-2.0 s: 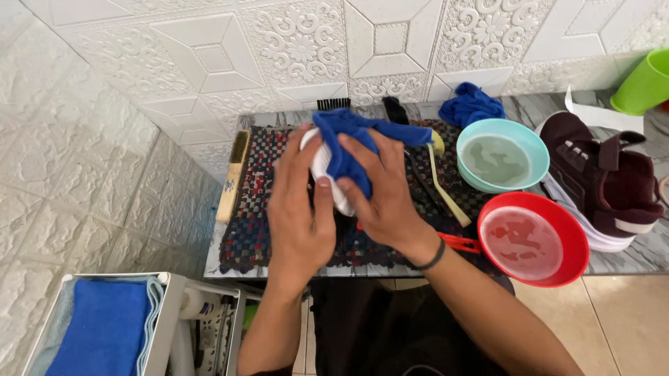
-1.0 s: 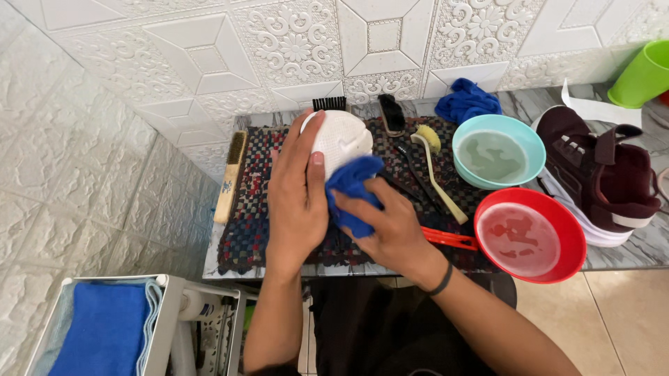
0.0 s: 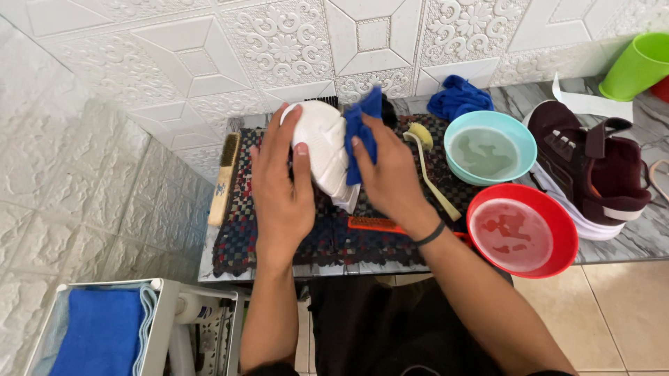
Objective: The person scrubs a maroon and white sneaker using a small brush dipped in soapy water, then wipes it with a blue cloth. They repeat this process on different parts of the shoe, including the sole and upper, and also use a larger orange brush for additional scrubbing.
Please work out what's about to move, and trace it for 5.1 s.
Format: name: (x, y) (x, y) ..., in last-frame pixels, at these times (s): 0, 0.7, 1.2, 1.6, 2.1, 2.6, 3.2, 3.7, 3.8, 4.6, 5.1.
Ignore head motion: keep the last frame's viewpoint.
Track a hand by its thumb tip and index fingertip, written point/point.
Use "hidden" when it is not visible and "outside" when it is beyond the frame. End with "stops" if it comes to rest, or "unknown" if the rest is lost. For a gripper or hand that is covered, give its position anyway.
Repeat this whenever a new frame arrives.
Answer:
maroon sneaker with white sole: (322, 155) (295, 183) (344, 162) (329, 188) (299, 216) (325, 229) (387, 224) (405, 225) (406, 225) (411, 225) (414, 230)
small blue cloth: (362, 131) (341, 152) stops
thin black brush: (391, 168) (391, 168) (391, 168) (391, 168) (391, 168) (383, 156) (516, 162) (571, 204) (564, 198) (529, 171) (494, 129)
left hand: (301, 149)/(301, 111) (266, 187)/(240, 147) (287, 202)/(281, 174) (342, 233)/(293, 196) (293, 231)/(251, 214) (321, 246)/(300, 220) (383, 248)/(364, 216) (402, 254)/(385, 226) (405, 254)/(388, 227) (416, 257)/(402, 230) (417, 263)/(404, 235)
right hand: (358, 145)/(358, 121) (315, 247)/(325, 162) (354, 212)/(393, 140) (353, 202)/(351, 160) (410, 209)/(402, 197) (408, 185)/(408, 164) (526, 177)/(519, 168) (576, 235)/(560, 216) (564, 226)/(547, 213) (510, 204)/(502, 209) (469, 172)/(463, 172)

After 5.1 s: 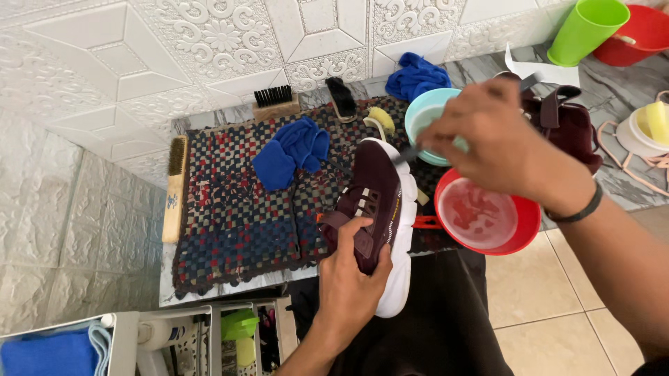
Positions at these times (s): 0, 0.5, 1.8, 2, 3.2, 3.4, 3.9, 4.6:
maroon sneaker with white sole: (380, 221) (378, 220) (375, 220) (377, 221) (374, 230) (381, 231) (387, 238) (388, 241)
thin black brush: (450, 131) (468, 119) (419, 131) (421, 114) (485, 118) (486, 128) (426, 136) (427, 139)
left hand: (387, 255)/(371, 228) (385, 255)/(367, 228) (381, 255)/(363, 228) (384, 255)/(366, 228) (377, 275)/(355, 259) (381, 282)/(360, 270) (387, 286)/(368, 275) (387, 283)/(369, 265)
right hand: (430, 155)/(425, 156) (449, 132)/(445, 132) (404, 137)/(395, 136) (403, 126)/(394, 129) (482, 132)/(468, 123) (480, 135)/(467, 130) (403, 155)/(408, 159) (408, 165)/(406, 166)

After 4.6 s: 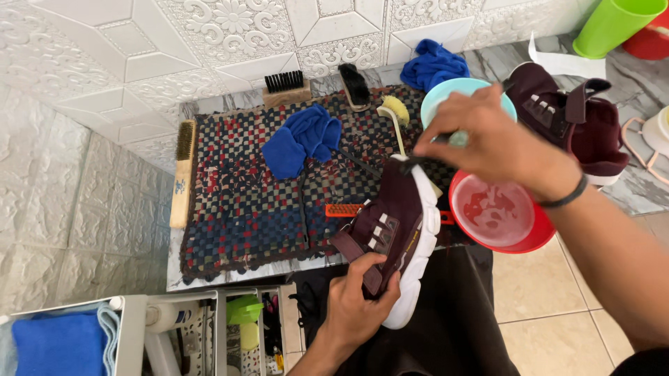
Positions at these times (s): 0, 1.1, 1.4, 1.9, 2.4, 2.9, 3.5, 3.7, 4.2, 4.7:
maroon sneaker with white sole: (399, 238) (400, 238) (398, 238) (400, 238) (402, 238) (402, 238) (387, 224) (389, 224) (391, 225) (393, 229)
thin black brush: (447, 134) (446, 137) (505, 108) (509, 125) (479, 116) (451, 136) (518, 115) (481, 130) (458, 145) (477, 152)
left hand: (397, 280)/(379, 262) (397, 280)/(381, 260) (397, 280)/(380, 259) (397, 280)/(380, 259) (398, 280)/(382, 257) (399, 277)/(384, 255) (385, 259)/(364, 235) (386, 261)/(365, 236) (388, 263)/(369, 237) (391, 265)/(372, 240)
right hand: (424, 160)/(422, 162) (416, 163)/(422, 162) (475, 115)/(487, 112) (508, 132)/(495, 131) (448, 136)/(452, 137) (427, 155)/(428, 157) (513, 128)/(499, 126) (456, 149)/(460, 146) (432, 179)/(443, 176) (454, 186)/(456, 185)

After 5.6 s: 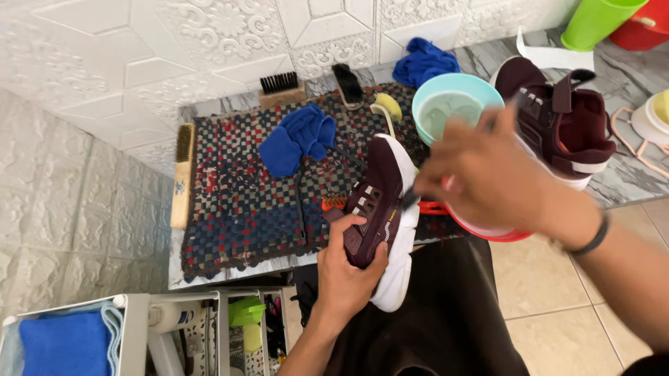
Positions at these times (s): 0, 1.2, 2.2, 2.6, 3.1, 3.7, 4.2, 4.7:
maroon sneaker with white sole: (384, 217) (382, 235) (384, 222) stops
thin black brush: (452, 162) (524, 171) (532, 196) (475, 205) (474, 207) (486, 215) (496, 209) (457, 228)
right hand: (419, 193)/(423, 205) (493, 168)/(504, 171) (543, 210)/(519, 199) (428, 212)/(438, 218) (437, 220)/(443, 226) (458, 226)/(457, 231) (466, 215)/(472, 221) (440, 253)/(437, 259)

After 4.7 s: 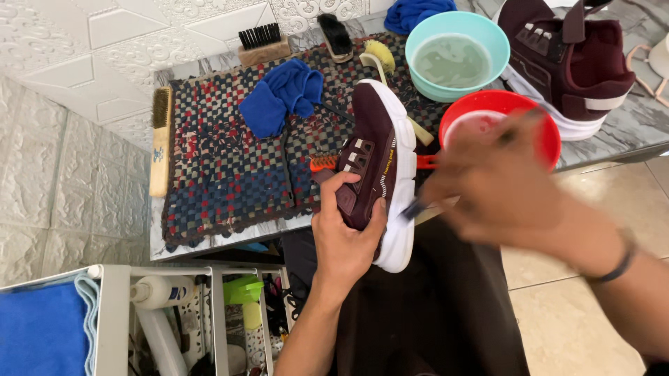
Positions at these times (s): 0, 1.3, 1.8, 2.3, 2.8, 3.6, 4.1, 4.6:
maroon sneaker with white sole: (379, 172) (381, 173) (382, 173) (381, 174) (385, 172) (383, 176) (306, 200) (211, 196)
small blue cloth: (281, 96) (281, 96) (281, 96) (281, 96) (281, 96) (281, 96) (281, 96) (257, 103)
thin black brush: (460, 172) (464, 174) (463, 193) (428, 207) (430, 207) (483, 169) (375, 129) (331, 144)
left hand: (382, 209)/(358, 187) (383, 208)/(361, 187) (386, 209)/(362, 187) (384, 209)/(362, 188) (387, 209)/(365, 186) (385, 210)/(365, 189) (312, 235)/(280, 221) (240, 226)/(200, 224)
right hand: (441, 201)/(437, 210) (431, 208)/(428, 219) (426, 228)/(432, 235) (407, 232)/(425, 240) (411, 226)/(436, 243) (480, 187)/(448, 189) (423, 129)/(398, 115) (268, 128)/(279, 107)

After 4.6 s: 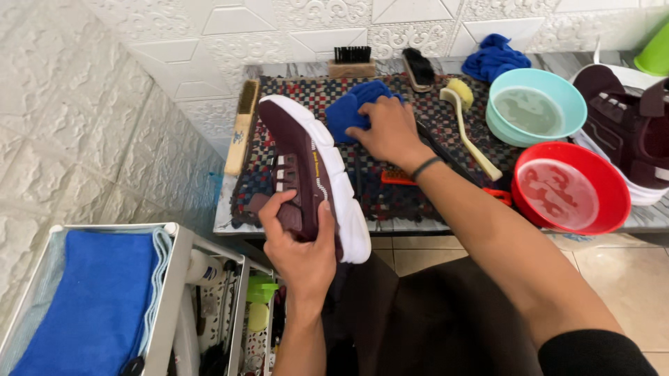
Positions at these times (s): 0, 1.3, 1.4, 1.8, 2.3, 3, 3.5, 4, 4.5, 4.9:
maroon sneaker with white sole: (311, 180) (333, 174) (350, 162) (414, 149) (406, 191) (359, 235) (439, 255) (443, 264) (474, 261) (484, 235)
small blue cloth: (355, 110) (385, 122) stops
larger blue cloth: (494, 59) outside (614, 12) (432, 203) (429, 191) (309, 138) stops
left hand: (328, 213)/(296, 203) (340, 206)/(314, 190) (360, 201)/(332, 186) (430, 204)/(406, 186) (431, 237)/(412, 215) (360, 270)/(332, 250) (368, 322)/(350, 272) (377, 293)/(387, 305) (325, 234)/(331, 222) (296, 237)/(297, 235)
right hand: (350, 134)/(363, 118) outside outside (447, 257)/(450, 229) (442, 208)/(455, 203) (411, 134)/(388, 117) (456, 321)/(476, 247) (470, 336)/(466, 254) (496, 342)/(495, 255) (509, 316)/(510, 238)

